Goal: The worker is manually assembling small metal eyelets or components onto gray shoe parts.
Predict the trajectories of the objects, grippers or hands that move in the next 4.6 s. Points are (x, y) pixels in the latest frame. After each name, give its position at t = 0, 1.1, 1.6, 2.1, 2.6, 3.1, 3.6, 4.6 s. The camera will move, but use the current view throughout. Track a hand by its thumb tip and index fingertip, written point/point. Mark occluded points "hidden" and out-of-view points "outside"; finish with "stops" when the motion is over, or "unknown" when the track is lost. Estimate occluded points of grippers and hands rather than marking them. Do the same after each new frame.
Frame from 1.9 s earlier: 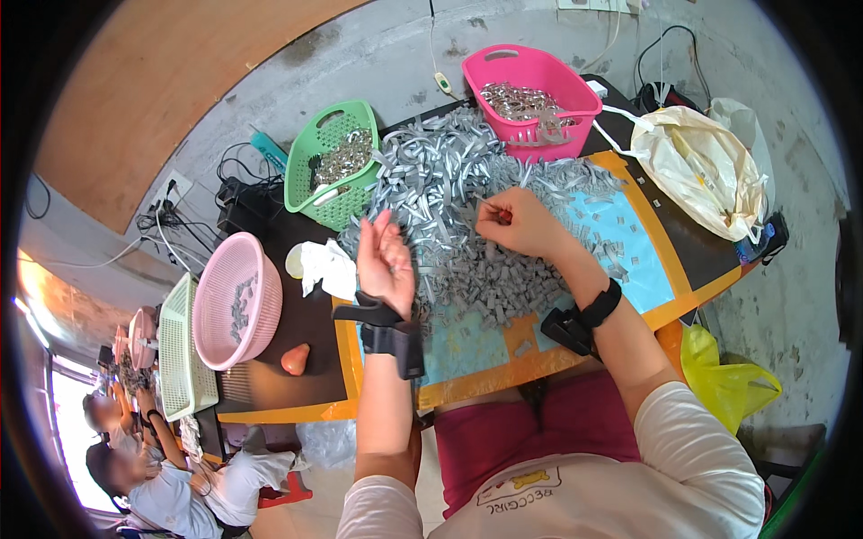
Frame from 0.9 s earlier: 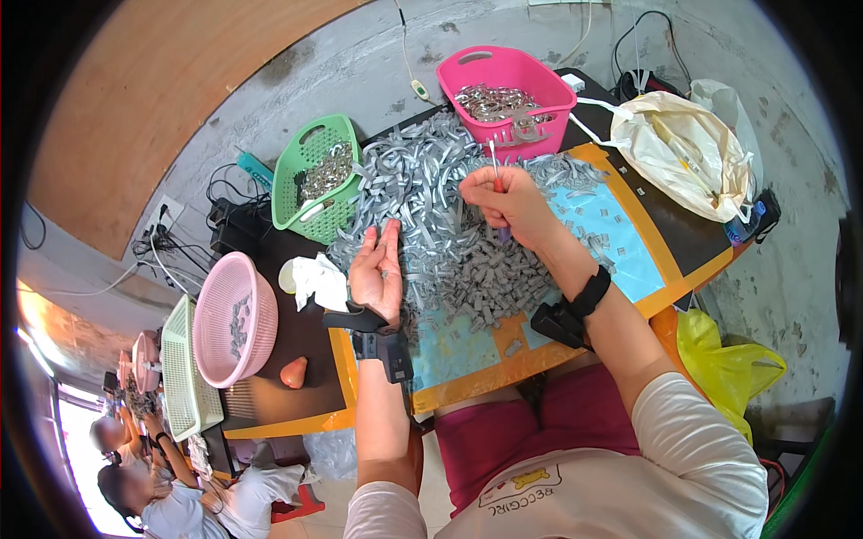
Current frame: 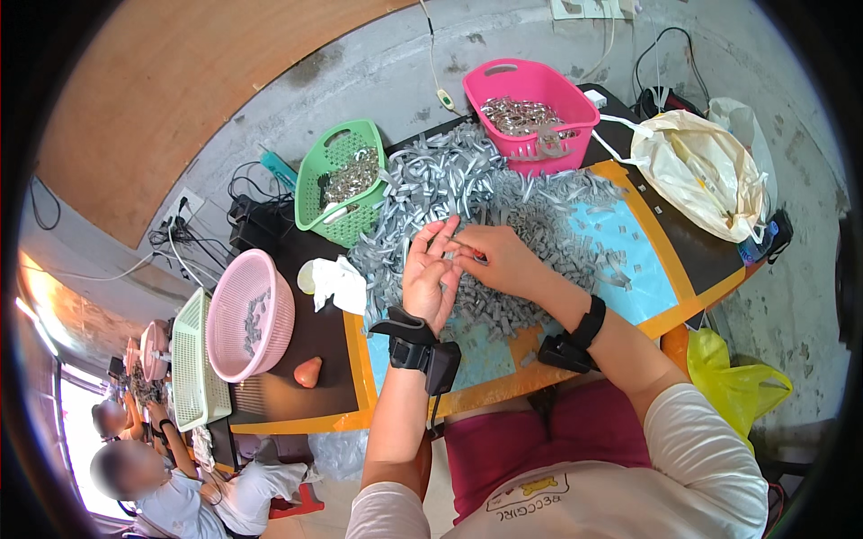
small red and purple screwdriver: (475, 255) (511, 216) (511, 236) (493, 234) (485, 234) stops
small gray buckle piece: (446, 256) (499, 202) (474, 216) (457, 232) (456, 235) (455, 244) stops
left hand: (450, 263)/(443, 223) (423, 256)/(423, 247) (431, 271)/(433, 259) (424, 246)/(435, 233) (437, 248)/(440, 233) (453, 251)/(446, 232) (459, 253)/(453, 225) (455, 252)/(451, 239)
right hand: (458, 259)/(454, 245) (497, 205)/(487, 196) (481, 217)/(475, 214) (467, 240)/(459, 237) (468, 239)/(466, 239) (464, 247)/(470, 247) (471, 250)/(479, 245) (471, 244)/(467, 230)

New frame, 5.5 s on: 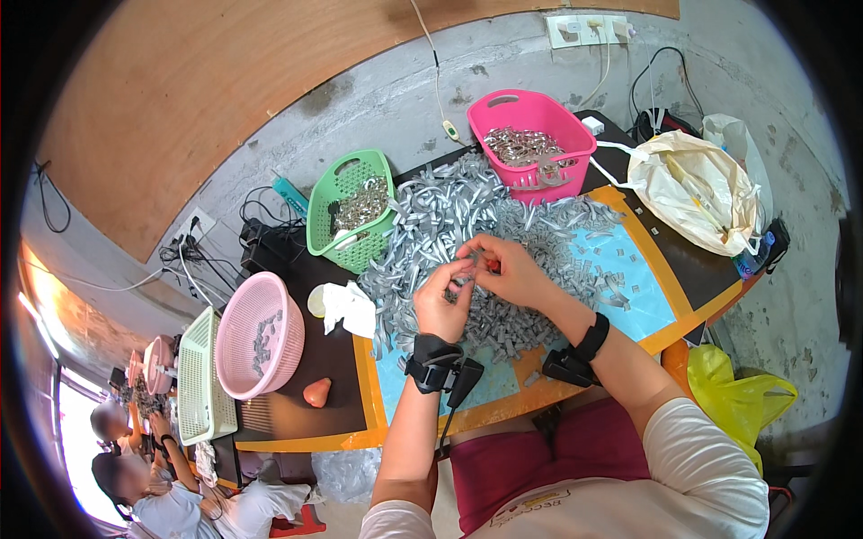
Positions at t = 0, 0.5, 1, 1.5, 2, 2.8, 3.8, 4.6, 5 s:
small red and purple screwdriver: (491, 265) (492, 264) (518, 243) (527, 229) (537, 222) (517, 236) (493, 287) (491, 295) (502, 269)
gray ribbon strip: hidden hidden hidden hidden hidden (484, 263) (469, 292) (468, 297) (461, 279)
left hand: (470, 283)/(468, 263) (468, 281)/(458, 259) (477, 293)/(483, 278) (481, 284)/(488, 272) (492, 281)/(498, 270) (479, 272)/(479, 261) (463, 292)/(461, 300) (461, 295)/(458, 302) (450, 280)/(448, 280)
right hand: (477, 274)/(467, 257) (473, 267)/(460, 255) (497, 225)/(487, 213) (502, 220)/(494, 203) (516, 208)/(508, 191) (495, 235)/(491, 236) (479, 297)/(476, 286) (474, 303)/(480, 293) (472, 281)/(474, 274)

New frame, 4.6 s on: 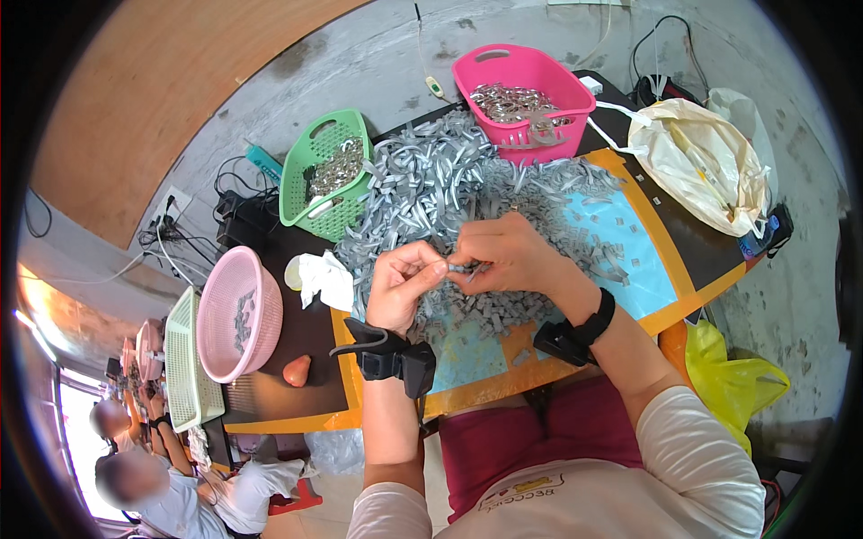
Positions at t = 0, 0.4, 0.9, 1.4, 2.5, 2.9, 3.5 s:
small red and purple screwdriver: (477, 267) (490, 237) (478, 238) (499, 230) (503, 215) (501, 227) (512, 225)
gray ribbon strip: (452, 268) (443, 249) (454, 256) (469, 244) hidden hidden hidden
left hand: (444, 266)/(441, 274) (431, 249)/(429, 249) (451, 259)/(445, 259) (411, 263)/(410, 262) (469, 254)/(467, 241) (462, 249)/(455, 228) (409, 260)/(409, 254)
right hand: (459, 275)/(465, 264) (455, 251)/(458, 243) (452, 247)/(471, 278) (467, 241)/(487, 255) (476, 224)/(479, 226) (476, 247)/(483, 243) (491, 244)/(500, 246)

